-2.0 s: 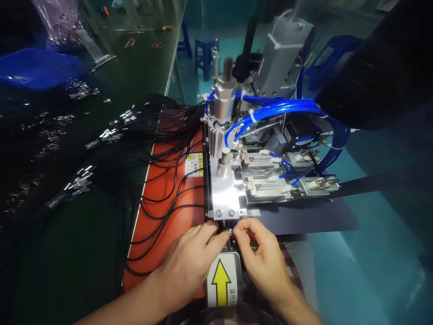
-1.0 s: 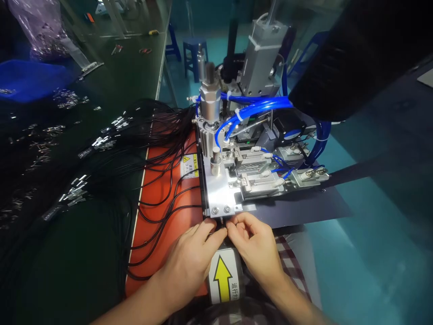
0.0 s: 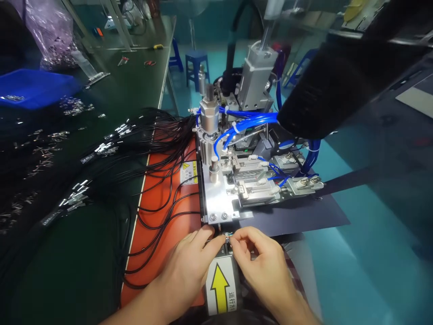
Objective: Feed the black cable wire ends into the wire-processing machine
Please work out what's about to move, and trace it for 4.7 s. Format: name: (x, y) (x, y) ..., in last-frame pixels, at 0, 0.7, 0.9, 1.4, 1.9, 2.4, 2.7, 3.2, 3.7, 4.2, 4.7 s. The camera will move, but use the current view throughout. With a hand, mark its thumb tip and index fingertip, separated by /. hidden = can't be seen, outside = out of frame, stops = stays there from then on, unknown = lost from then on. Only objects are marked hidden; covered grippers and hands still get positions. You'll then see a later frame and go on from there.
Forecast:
black cable with stripped wire ends: (227, 237) (226, 236) (226, 236) (224, 236) (223, 234) (208, 242) (209, 241) (195, 227) (183, 213) stops
black cable with stripped wire ends: hidden hidden hidden hidden hidden hidden hidden hidden (192, 305) (247, 268) (245, 272)
left hand: (214, 249)/(227, 238) (214, 249)/(228, 238) (220, 247)/(230, 240) (208, 255)/(222, 239) (213, 256)/(228, 239) (178, 291)/(184, 255) (179, 286)/(184, 253) (177, 250)/(190, 227) (160, 323)/outside (247, 276)/(254, 265) (254, 279)/(263, 269)
right hand: (234, 239)/(234, 244) (231, 228)/(233, 240) (231, 226)/(234, 240) (231, 226)/(233, 241) (230, 228)/(230, 241) (229, 231)/(230, 245) (233, 233)/(232, 243) (266, 254)/(264, 260) (259, 301)/(250, 259) (267, 276)/(257, 263) (259, 272)/(260, 285)

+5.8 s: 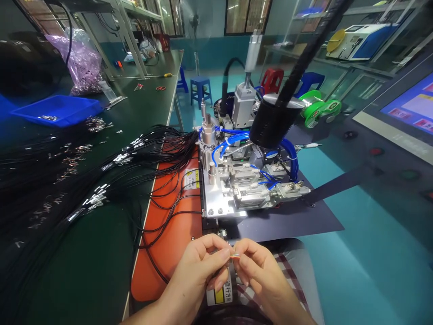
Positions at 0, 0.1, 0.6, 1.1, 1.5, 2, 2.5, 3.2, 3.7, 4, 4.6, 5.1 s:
black cable with stripped wire ends: (229, 255) (229, 255) (230, 256) (231, 255) (232, 255) (233, 258) (233, 258) (231, 256) (232, 257) (233, 256) (233, 258) (240, 275)
left hand: (232, 247)/(231, 259) (232, 248)/(231, 260) (233, 248)/(230, 260) (236, 253)/(233, 257) (234, 256)/(232, 262) (236, 260)/(234, 264) (238, 258)/(233, 262) (235, 253)/(231, 259) (237, 256)/(232, 262) (236, 257)/(231, 261) (234, 256)/(231, 262) (240, 274)/(238, 278)
right hand: (238, 254)/(239, 264) (235, 258)/(240, 265) (231, 266)/(234, 271) (230, 259)/(233, 273) (239, 249)/(240, 259) (238, 254)/(241, 261) (243, 251)/(245, 261) (235, 257)/(240, 268) (236, 259)/(240, 265) (236, 256)/(239, 263) (236, 260)/(240, 265) (241, 263)/(247, 268)

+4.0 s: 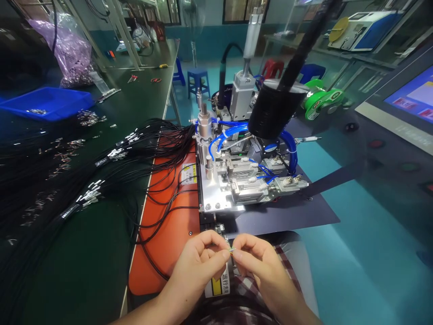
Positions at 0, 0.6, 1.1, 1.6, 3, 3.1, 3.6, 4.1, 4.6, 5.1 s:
black cable with stripped wire ends: (229, 250) (230, 252) (236, 269) (232, 259) (226, 245) (226, 245) (225, 244) (229, 260) (227, 248) (224, 243)
left hand: (232, 251)/(227, 255) (231, 250)/(227, 256) (237, 268)/(235, 271) (234, 256)/(231, 262) (228, 242)/(222, 250) (228, 243)/(223, 251) (227, 243)/(223, 250) (235, 261)/(227, 255) (229, 248)/(224, 254) (227, 243)/(226, 247)
right hand: (232, 251)/(236, 257) (233, 254)/(236, 259) (237, 257)/(244, 262) (237, 256)/(240, 262) (227, 247)/(230, 253) (227, 246)/(230, 253) (227, 246)/(231, 254) (232, 252)/(234, 259) (235, 228)/(234, 236) (227, 240)/(230, 253)

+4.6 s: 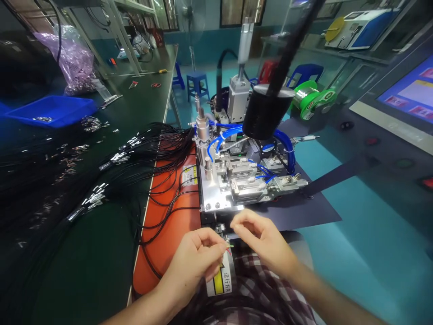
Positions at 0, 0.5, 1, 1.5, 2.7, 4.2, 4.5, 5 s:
black cable with stripped wire ends: (227, 246) (225, 241) (228, 246) (222, 232) stops
left hand: (229, 246)/(224, 252) (227, 241)/(226, 245) (228, 245)/(225, 257) (208, 232)/(221, 230) (213, 237)/(224, 227) (213, 236)/(221, 233) stops
right hand: (235, 226)/(234, 235) (228, 239)/(231, 251) (233, 244)/(238, 259) (226, 223)/(230, 231) (227, 223)/(229, 231) (226, 220)/(227, 227) (229, 221)/(230, 230) (230, 227)/(230, 233)

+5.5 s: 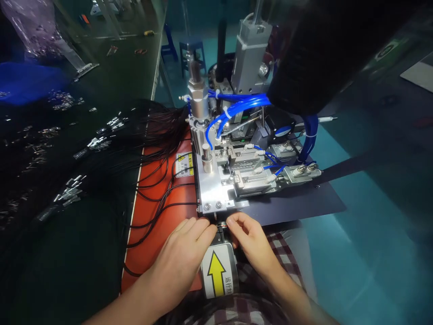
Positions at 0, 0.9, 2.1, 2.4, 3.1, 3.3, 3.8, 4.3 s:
black cable with stripped wire ends: (221, 226) (221, 224) (183, 209) stops
black cable with stripped wire ends: hidden hidden hidden (162, 300) (227, 273) (236, 254) (244, 258) (246, 282)
left hand: (204, 241)/(219, 234) (205, 243)/(222, 225) (166, 321)/(171, 321) outside (231, 283)/(239, 265) (235, 262)/(242, 256) (241, 261)/(244, 266) (250, 285)/(247, 292)
right hand: (228, 218)/(230, 229) (227, 216)/(229, 229) (267, 245)/(266, 258) unknown

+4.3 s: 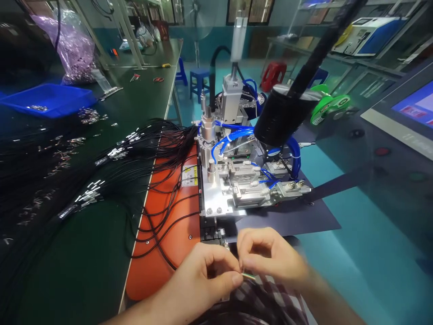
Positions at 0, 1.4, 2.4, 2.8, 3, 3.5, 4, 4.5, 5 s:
black cable with stripped wire ends: (242, 274) (229, 254) (223, 241) (221, 250) (224, 248) stops
left hand: (244, 277)/(242, 284) (231, 254)/(225, 255) (224, 238)/(220, 248) (223, 244)/(220, 251) (225, 243)/(221, 252) (229, 244)/(221, 254) (229, 242)/(221, 253) (228, 243)/(222, 255) (231, 244)/(223, 256)
right hand: (240, 261)/(247, 274) (231, 244)/(236, 256) (225, 243)/(229, 251) (221, 259)/(221, 272) (233, 248)/(232, 256) (229, 247)/(232, 256) (228, 247)/(230, 252) (229, 246)/(232, 258) (231, 249)/(230, 259)

